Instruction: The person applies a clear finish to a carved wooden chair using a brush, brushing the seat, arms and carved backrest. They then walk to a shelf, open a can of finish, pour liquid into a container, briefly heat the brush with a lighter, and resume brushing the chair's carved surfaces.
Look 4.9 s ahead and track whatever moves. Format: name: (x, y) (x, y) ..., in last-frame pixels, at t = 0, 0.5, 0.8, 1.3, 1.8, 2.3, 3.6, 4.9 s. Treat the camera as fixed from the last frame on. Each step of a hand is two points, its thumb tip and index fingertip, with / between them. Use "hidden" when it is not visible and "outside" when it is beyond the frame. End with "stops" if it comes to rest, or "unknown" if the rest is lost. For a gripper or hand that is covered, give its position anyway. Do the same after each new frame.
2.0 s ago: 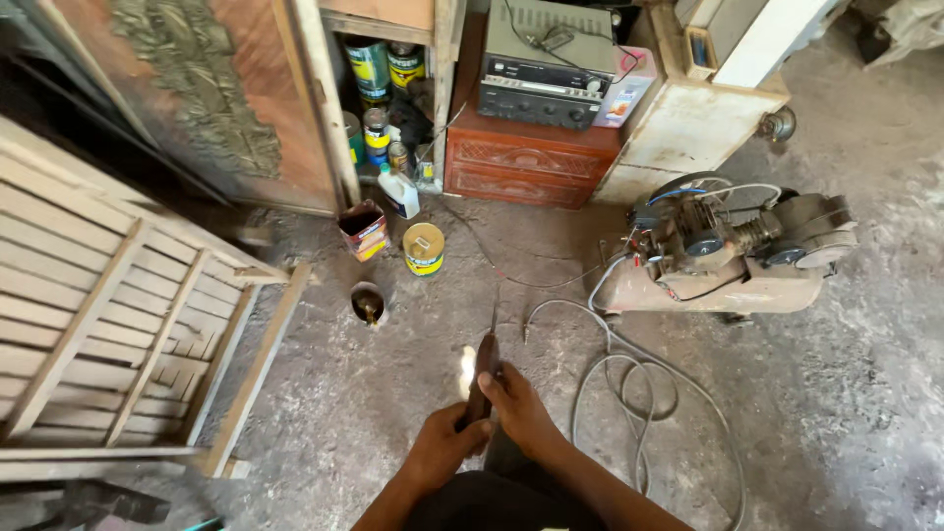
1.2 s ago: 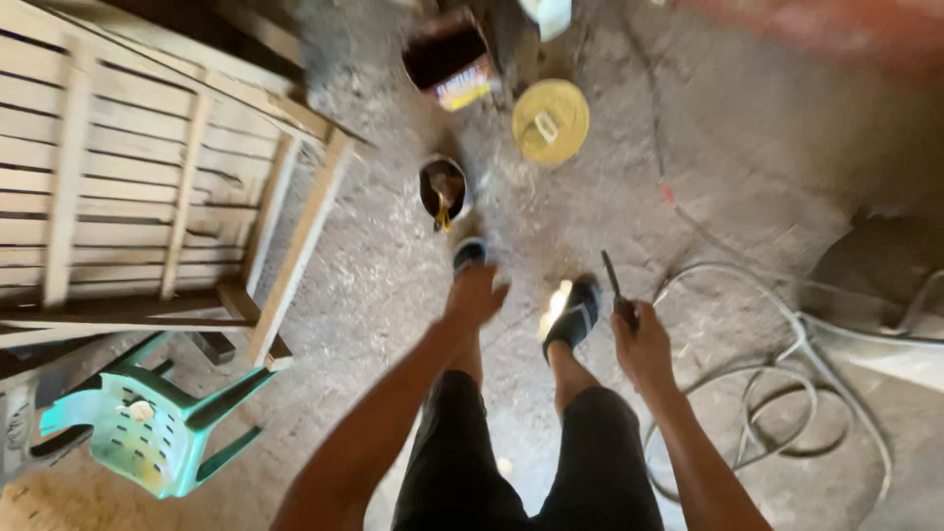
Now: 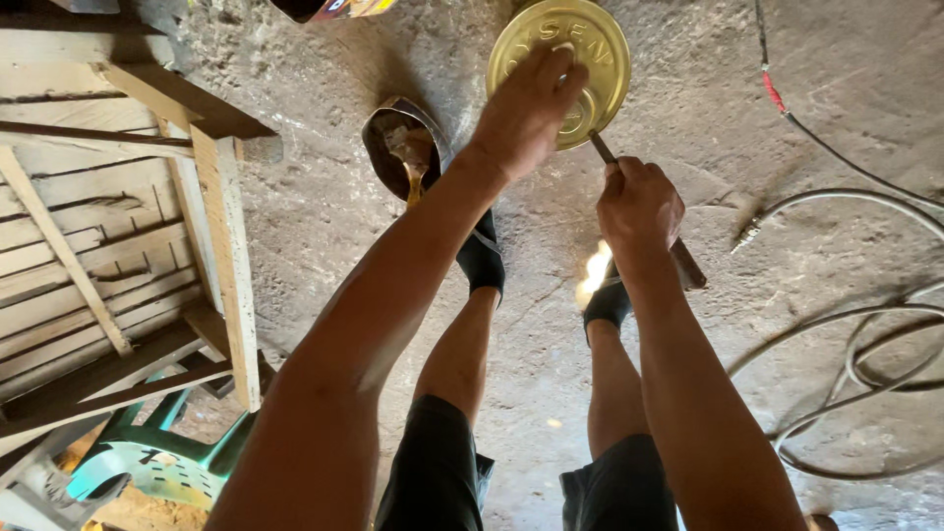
wood-handled chisel: (649, 215) (646, 191) (656, 188) (646, 197) (661, 177) (649, 214) (617, 191) (644, 303)
left hand: (560, 86)/(580, 56) (555, 122)/(574, 88) (572, 127)/(586, 81) (553, 127)/(565, 84) (557, 135)/(569, 87) (529, 135)/(527, 97) (559, 126)/(566, 94) (541, 218)/(531, 240)
right hand: (610, 163)/(612, 168) (603, 150)/(608, 158) (609, 145)/(612, 151) (600, 137)/(600, 148) (597, 128)/(599, 148) (601, 156)/(603, 168) (587, 147)/(585, 153) (602, 246)/(604, 255)

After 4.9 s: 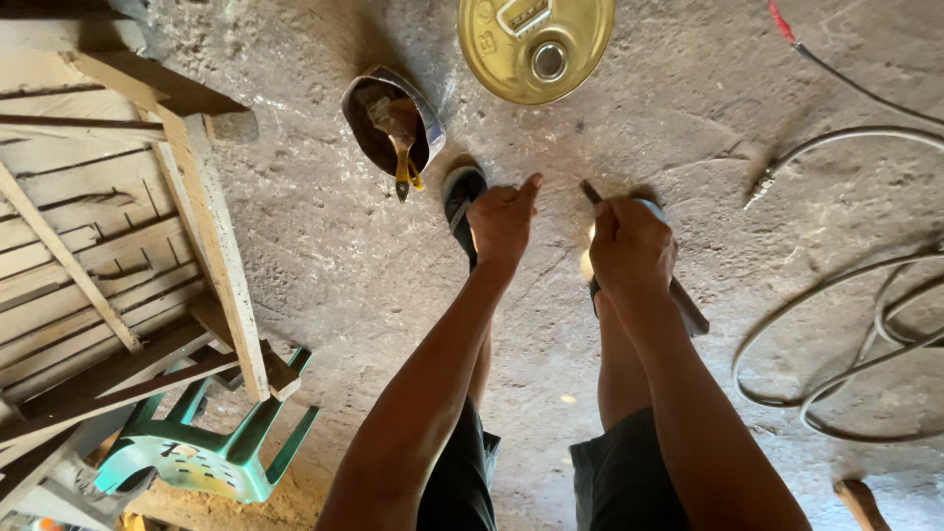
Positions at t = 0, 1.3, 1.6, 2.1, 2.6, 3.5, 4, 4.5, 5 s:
wood-handled chisel: (649, 260) (588, 107) (583, 168) (594, 144) (569, 155) stops
yellow and green can with gold top: (535, 32) (544, 42) (541, 22) (541, 22) (541, 22) (523, 1) outside (534, 9) outside
small silver inner seal plug: (549, 60) (549, 60) (549, 60) (513, 150) (530, 115) stops
left hand: (537, 181)/(528, 206) (524, 69)/(512, 61) (541, 87)/(510, 59) (510, 131)/(515, 119) (484, 119)/(469, 106) outside/(514, 24) outside (599, 29)/(569, 1) outside
right hand: (602, 204)/(605, 214) (586, 96)/(577, 112) (572, 95)/(560, 112) (614, 72)/(611, 77) (639, 95)/(646, 71) (797, 3)/outside outside outside outside

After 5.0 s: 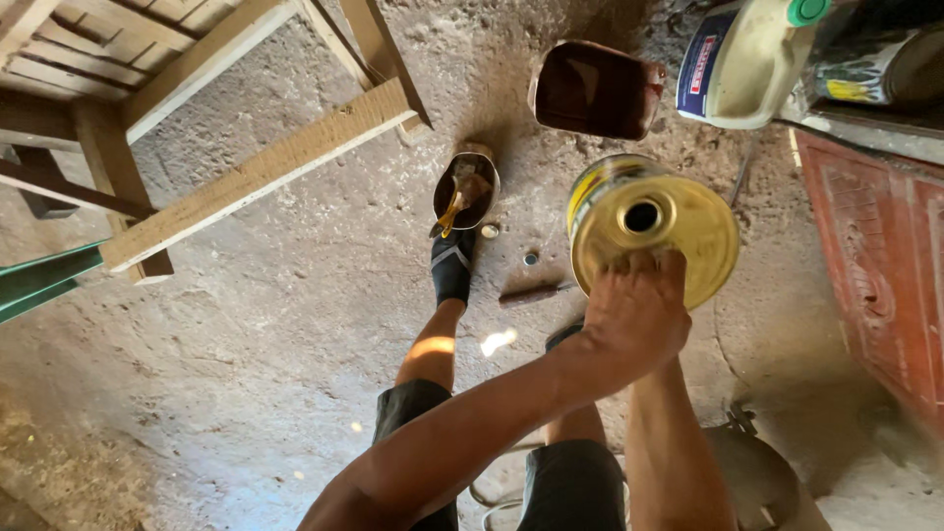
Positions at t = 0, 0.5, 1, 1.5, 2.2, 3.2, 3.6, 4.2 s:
yellow and green can with gold top: (651, 233) (643, 188) (649, 191) (650, 189) (650, 190) (608, 203) (580, 220) (578, 219)
left hand: (673, 303)/(669, 273) (667, 245)/(650, 197) (672, 224)/(659, 174) (678, 213)/(660, 163) (679, 207)/(665, 154) (618, 240)/(618, 234) (580, 266)/(586, 253) (499, 257)/(499, 236)
right hand: (663, 282)/(651, 266) (679, 247)/(668, 232) (687, 257)/(680, 259) (694, 258)/(687, 267) (694, 254)/(686, 262) (581, 263)/(598, 257) (511, 247)/(526, 226) (542, 281)/(552, 264)

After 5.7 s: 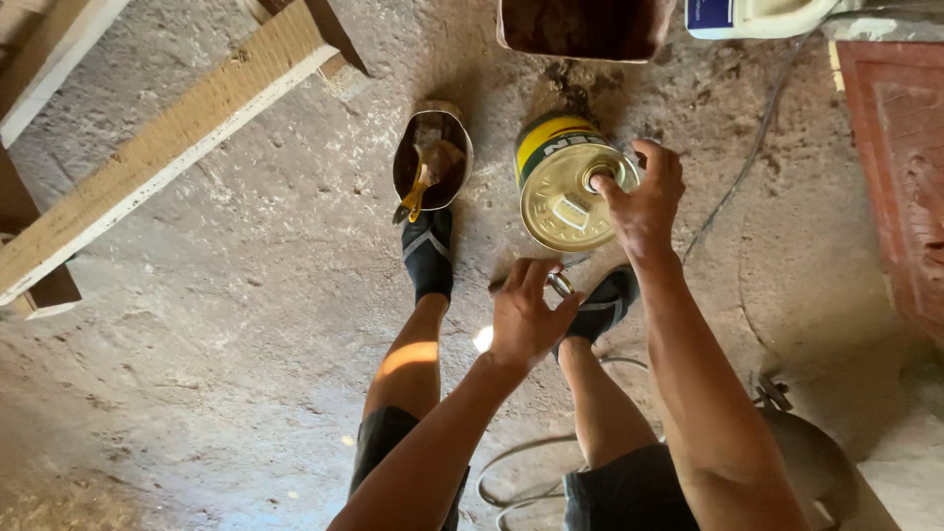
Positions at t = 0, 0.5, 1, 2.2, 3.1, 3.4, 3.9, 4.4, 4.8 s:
yellow and green can with gold top: (572, 183) (572, 183) (572, 183) (572, 183) (572, 183) (573, 182) (574, 179) (712, 268) outside
small gold outer cap: (558, 282) (557, 267) (583, 243) hidden (599, 174) (599, 174) (599, 176) (794, 242) hidden
left hand: (576, 298)/(558, 266) (581, 273)/(555, 246) (590, 270)/(578, 216) (565, 244)/(541, 198) (527, 221)/(511, 188) (526, 235)/(512, 201) (508, 228)/(494, 197) (605, 279)/(603, 254) outside
right hand: (594, 173)/(640, 138) (603, 180)/(644, 147) (594, 262)/(593, 241) (583, 122)/(600, 121) (592, 215)/(604, 199) (566, 222)/(571, 194) (554, 211)/(570, 185) (643, 362)/(732, 267) unknown

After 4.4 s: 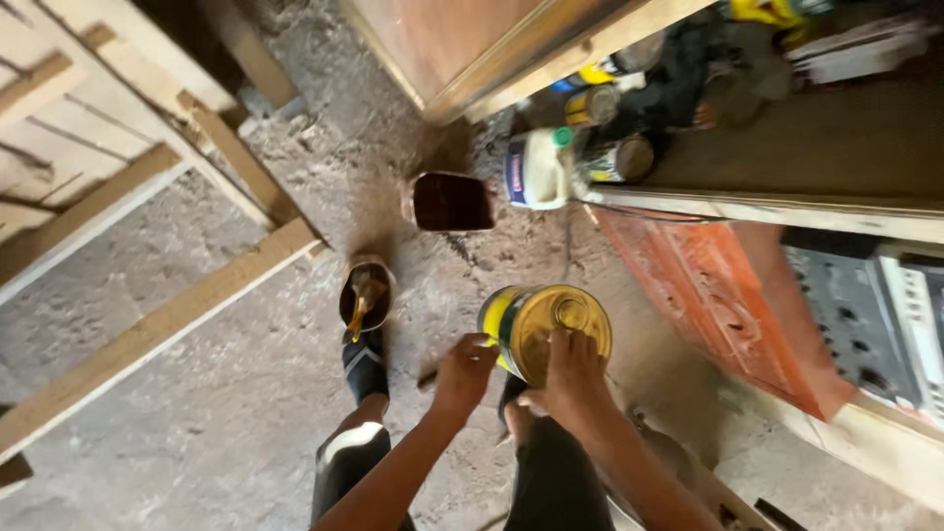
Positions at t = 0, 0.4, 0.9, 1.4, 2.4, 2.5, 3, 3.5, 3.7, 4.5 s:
wood-handled chisel: (429, 378) (429, 378) (429, 378) (429, 378) (429, 378) (429, 378) (429, 378) (429, 378) (448, 353) (576, 334)
yellow and green can with gold top: (546, 333) (712, 166) hidden hidden hidden hidden hidden hidden hidden hidden
small round container with a brush in it: (366, 295) (366, 295) (366, 295) (366, 295) (366, 295) (366, 295) (366, 295) (364, 302) (364, 309) (634, 65)
left hand: (495, 351)/(491, 337) (609, 247)/(591, 231) (644, 152)/(629, 140) (613, 133)/(595, 122) (546, 179)/(531, 171) (534, 210)/(521, 201) (408, 320)/(397, 315) (353, 309)/(331, 302) (349, 312)/(342, 322) (621, 94)/(599, 110)
right hand: (525, 394)/(551, 330) (669, 235)/(722, 183) outside outside outside (646, 22)/outside (497, 274)/(508, 263) (423, 357)/(432, 385) (433, 345)/(436, 359) (547, 357)/(548, 356)

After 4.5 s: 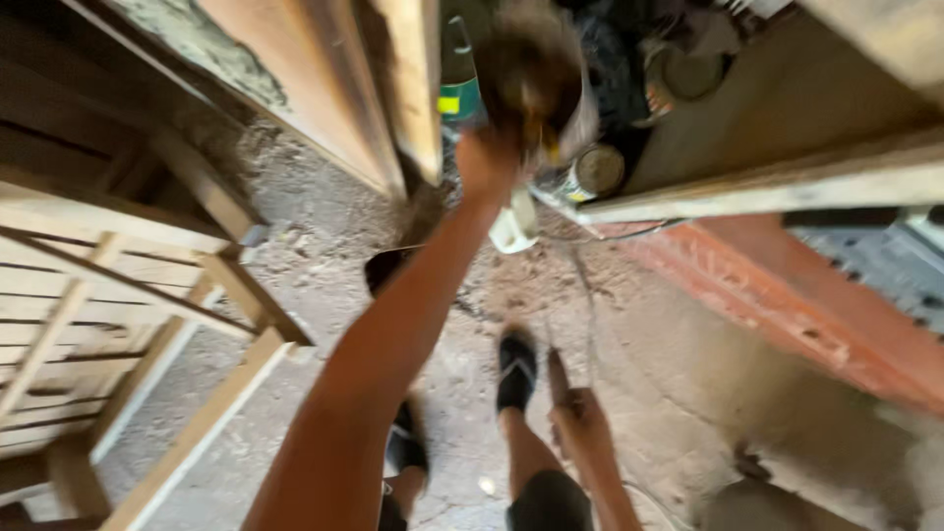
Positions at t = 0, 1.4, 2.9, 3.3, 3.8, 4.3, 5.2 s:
wood-handled chisel: (561, 383) (569, 356) (632, 17) (517, 447) outside outside outside
cut-open rectangular container of dark stain: (389, 271) (405, 288) (423, 366) outside outside outside outside
yellow-handled paintbrush: hidden hidden hidden (423, 417) outside outside outside
left hand: (515, 118)/(505, 140) (410, 296)/(420, 300) (441, 393)/(460, 393) outside outside outside outside
right hand: (555, 410)/(560, 408) (578, 381)/(586, 374) outside (492, 421)/(493, 404) outside outside outside

